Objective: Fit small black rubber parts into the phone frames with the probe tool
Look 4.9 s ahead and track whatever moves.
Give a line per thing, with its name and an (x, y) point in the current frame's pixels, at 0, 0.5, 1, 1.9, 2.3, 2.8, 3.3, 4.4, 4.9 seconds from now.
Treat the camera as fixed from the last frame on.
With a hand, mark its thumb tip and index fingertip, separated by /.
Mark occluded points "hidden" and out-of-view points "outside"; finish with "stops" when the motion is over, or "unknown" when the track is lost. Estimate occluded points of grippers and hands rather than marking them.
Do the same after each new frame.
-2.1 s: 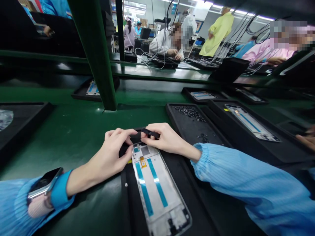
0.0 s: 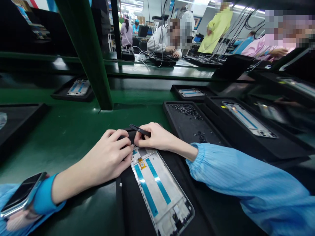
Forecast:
black probe tool: (140, 130) (158, 124) (145, 126) (145, 127) (138, 132) (141, 126) (170, 82) hidden hidden
black tray with phone frame: (159, 187) (159, 187) (159, 187) (159, 187) (159, 187) (159, 187) (148, 148) hidden hidden
black tray with phone frame: (191, 93) (191, 93) (191, 93) (191, 93) (191, 93) (191, 93) (181, 87) hidden (159, 134)
left hand: (133, 152)/(132, 153) (130, 150)/(132, 153) (129, 142)/(128, 153) (130, 141)/(129, 152) (129, 141)/(128, 150) (130, 148)/(128, 157) (140, 186)/(134, 191) unknown
right hand: (140, 144)/(138, 145) (154, 110)/(146, 131) (134, 132)/(140, 132) (136, 133)/(139, 134) (130, 138)/(133, 139) (132, 131)/(136, 133) (159, 89)/(161, 98) unknown

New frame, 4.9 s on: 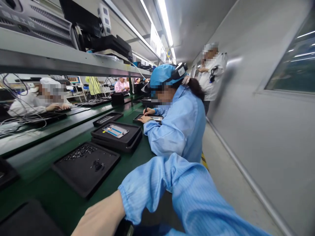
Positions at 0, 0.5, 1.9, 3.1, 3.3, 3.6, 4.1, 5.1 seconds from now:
black probe tool: hidden (84, 145) (37, 222) (35, 222) (34, 226) (39, 235) outside (29, 234)
black tray with phone frame: (25, 224) outside outside stops
right hand: outside (84, 150)/(87, 152) (32, 221)/(34, 220) outside outside outside outside outside

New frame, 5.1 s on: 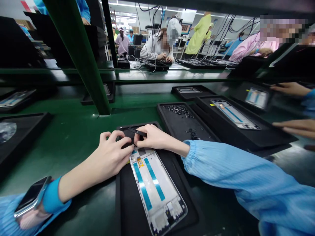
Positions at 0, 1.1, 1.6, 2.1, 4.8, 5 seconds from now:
black probe tool: (138, 132) (144, 130) (144, 130) (143, 128) (171, 208) (191, 151)
black tray with phone frame: (190, 90) (190, 90) (190, 90) (190, 90) (138, 172) (139, 172)
left hand: (130, 150)/(132, 150) (127, 147)/(128, 152) (127, 148)/(128, 152) (127, 147)/(128, 152) (120, 106)/(121, 109) (124, 122)/(122, 120)
right hand: (139, 145)/(137, 146) (136, 137)/(139, 137) (136, 137)/(138, 138) (134, 135)/(138, 136) (180, 208)/(166, 199) (180, 157)/(176, 155)

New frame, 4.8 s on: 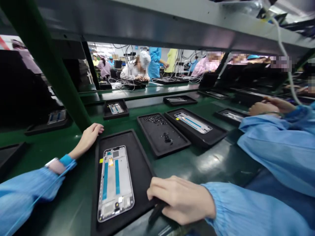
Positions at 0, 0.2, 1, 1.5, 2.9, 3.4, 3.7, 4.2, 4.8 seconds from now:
black probe tool: (157, 212) (166, 153) (154, 120) (157, 114) (130, 140) (127, 151) (129, 154) (128, 157) (127, 152)
black tray with phone frame: (121, 180) (124, 182) (128, 187) (137, 193) stops
left hand: (104, 124)/(106, 127) (108, 139)/(107, 136) (113, 144)/(113, 141) (114, 144)/(114, 141) (119, 146)/(121, 148) (113, 159)/(117, 156) (114, 162)/(117, 163) (115, 162)/(117, 164) (114, 161)/(120, 161)
right hand: (165, 209)/(151, 204) (159, 160)/(156, 158) (154, 123)/(155, 122) (154, 117)/(156, 120) (123, 144)/(123, 146) (123, 155)/(123, 156) (126, 158)/(125, 158) stops

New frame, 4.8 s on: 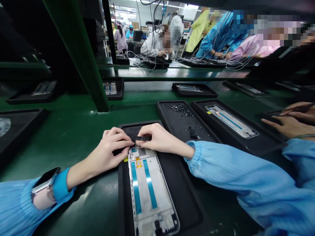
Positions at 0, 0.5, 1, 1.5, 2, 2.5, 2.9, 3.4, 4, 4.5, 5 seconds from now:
black probe tool: (142, 138) (140, 131) (141, 130) (142, 128) (143, 128) (140, 131) (154, 127) (147, 128) (147, 129) (145, 130) (169, 92)
black tray with phone frame: (153, 188) (153, 188) (153, 188) (153, 188) (153, 188) (153, 188) (153, 188) (153, 188) (153, 188) (153, 188) (149, 155)
left hand: (128, 145)/(134, 146) (128, 148)/(134, 148) (128, 149)/(134, 149) (134, 143)/(136, 145) (133, 143)/(135, 146) (133, 146)/(133, 151) (131, 148)/(132, 152) (131, 146)/(131, 152) (130, 144)/(131, 150) (131, 148)/(131, 153) (140, 198)/(140, 194)
right hand: (140, 144)/(139, 145) (140, 144)/(138, 145) (141, 143)/(140, 145) (141, 143)/(140, 145) (141, 142)/(141, 145) (141, 144)/(139, 144) (143, 119)/(143, 133) (136, 134)/(141, 136) (136, 134)/(140, 136) (136, 135)/(139, 138) (157, 95)/(158, 114)

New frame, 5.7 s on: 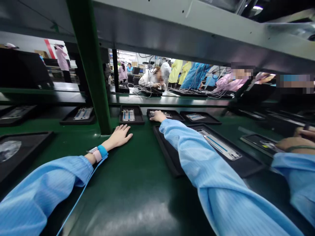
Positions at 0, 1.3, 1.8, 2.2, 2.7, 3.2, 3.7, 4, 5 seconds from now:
black probe tool: hidden (176, 161) (170, 125) (169, 128) (167, 127) (168, 127) (172, 126) (172, 127) (169, 124)
black tray with phone frame: hidden (130, 198) (141, 194) (145, 195) stops
left hand: (131, 134)/(130, 128) (123, 142)/(120, 143) (134, 144)/(131, 146) stops

